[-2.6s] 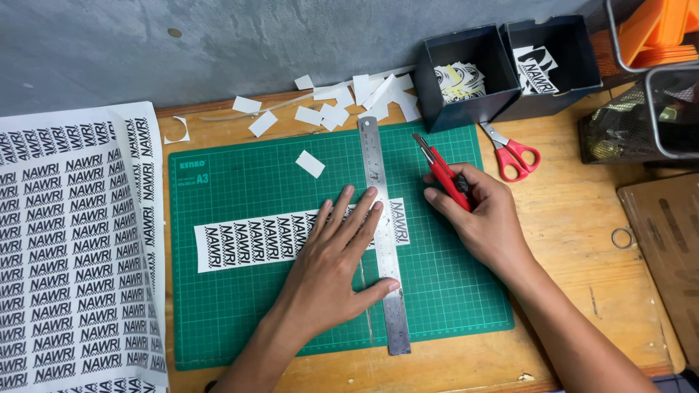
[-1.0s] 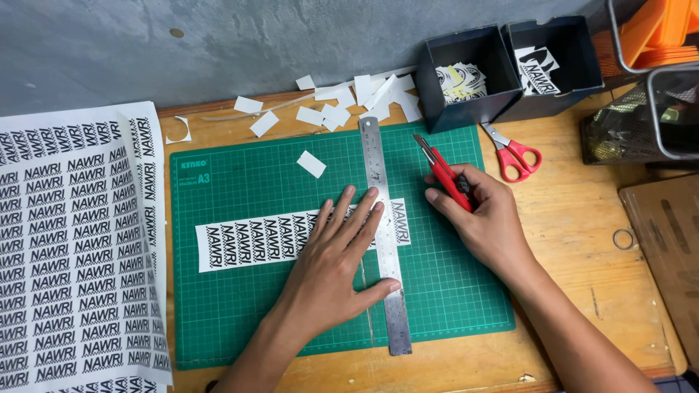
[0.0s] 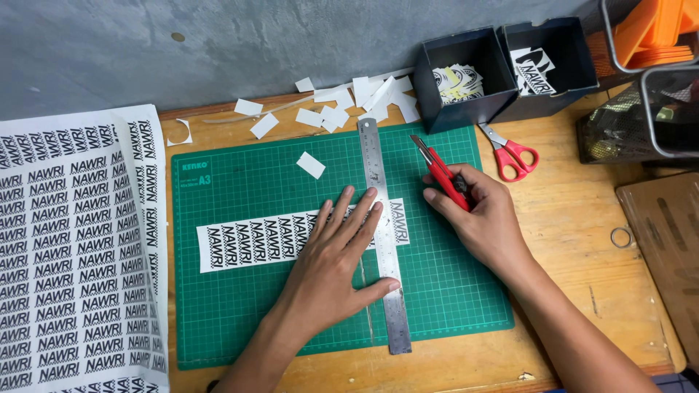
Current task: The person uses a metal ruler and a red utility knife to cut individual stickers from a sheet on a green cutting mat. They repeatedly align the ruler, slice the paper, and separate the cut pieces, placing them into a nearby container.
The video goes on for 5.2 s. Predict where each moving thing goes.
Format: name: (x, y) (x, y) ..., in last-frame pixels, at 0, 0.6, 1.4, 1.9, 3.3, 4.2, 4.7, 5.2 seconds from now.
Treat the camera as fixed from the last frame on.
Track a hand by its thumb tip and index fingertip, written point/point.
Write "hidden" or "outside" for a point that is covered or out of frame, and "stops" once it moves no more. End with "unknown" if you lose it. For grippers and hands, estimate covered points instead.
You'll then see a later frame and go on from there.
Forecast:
red utility knife: (442, 175) (439, 178) (397, 223) (401, 271) (452, 205) stops
metal ruler: (384, 236) (384, 239) (381, 241) (378, 240) (379, 253) stops
strip of NAWRI stickers: (303, 236) (303, 236) (303, 236) (303, 236) (280, 235) (276, 236) (267, 250) (293, 242)
single NAWRI sticker: hidden hidden hidden (395, 224) (305, 193) (304, 193) (303, 193) (299, 197)
left hand: (399, 280)/(384, 205) (398, 282)/(383, 205) (394, 283)/(381, 209) (394, 283)/(378, 210) (388, 288)/(373, 229) (391, 288)/(369, 237) (368, 285)/(357, 274) (291, 212)/(278, 195)
right hand: (426, 191)/(426, 180) (431, 195)/(430, 177) (412, 262)/(402, 206) (418, 316)/(408, 253) (323, 194)/(309, 174) (328, 196)/(314, 174) stops

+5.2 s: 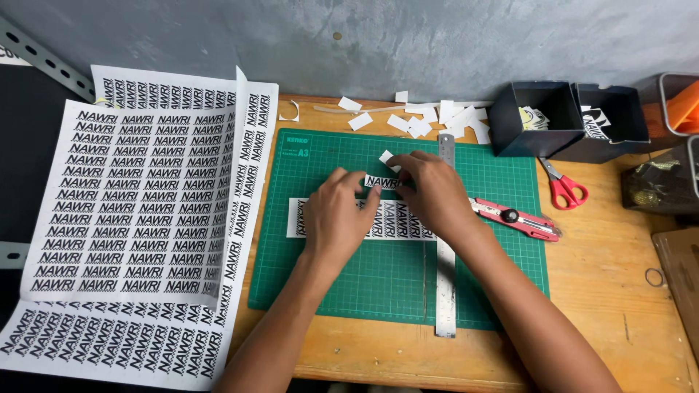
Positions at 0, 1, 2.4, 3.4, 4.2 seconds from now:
red utility knife: (513, 218) (513, 218) (513, 218) (505, 212) (479, 185)
single NAWRI sticker: (383, 182) (519, 154) (638, 106) hidden hidden
left hand: (376, 192)/(365, 178) (453, 243)/(457, 224) (607, 149)/(611, 105) (476, 196)/(485, 174) (459, 278)/(448, 202)
right hand: (402, 191)/(391, 167) (537, 163)/(534, 163) (629, 139)/(646, 114) (508, 233)/(511, 204) (474, 204)/(489, 192)

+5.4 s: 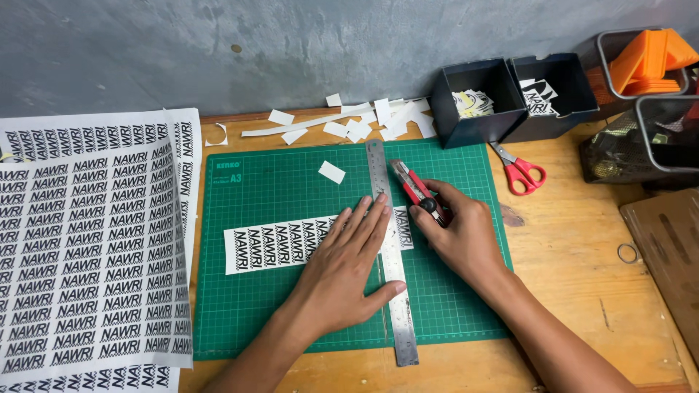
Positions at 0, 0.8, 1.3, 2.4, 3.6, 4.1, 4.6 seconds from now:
red utility knife: (418, 193) (439, 178) (440, 178) (428, 185) stops
metal ruler: (391, 252) (393, 248) (394, 245) (395, 237) stops
right hand: (415, 209)/(418, 185) (433, 199)/(441, 178) (433, 201)/(443, 181) (417, 205)/(436, 189) stops

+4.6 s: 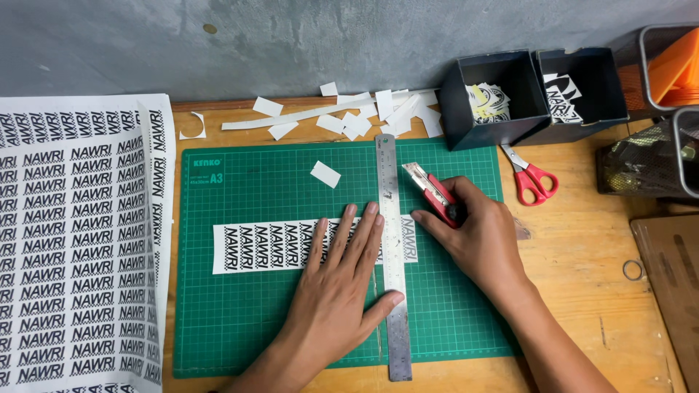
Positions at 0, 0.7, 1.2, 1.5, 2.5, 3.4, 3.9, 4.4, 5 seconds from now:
left hand: (406, 293)/(382, 217) (406, 293)/(383, 217) (403, 296)/(397, 228) (406, 300)/(397, 229) (407, 297)/(399, 227) (405, 301)/(398, 228) (408, 315)/(399, 227) stops

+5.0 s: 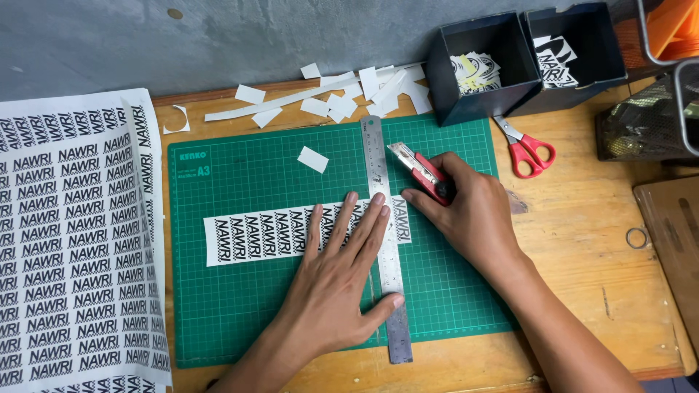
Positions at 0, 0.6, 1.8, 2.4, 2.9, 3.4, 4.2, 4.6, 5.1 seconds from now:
red utility knife: (421, 171) (420, 172) (420, 173) (433, 163) (433, 162) (433, 164) (441, 167) (438, 170) (433, 169)
left hand: (403, 296)/(388, 209) (405, 297)/(390, 210) (403, 301)/(383, 222) stops
right hand: (405, 193)/(433, 182) (405, 193)/(432, 181) (405, 193)/(432, 182) (416, 181)/(429, 176) (415, 179)/(431, 178) (418, 179)/(428, 178) (437, 194)/(441, 143) (435, 192)/(440, 148) (429, 193)/(438, 148)

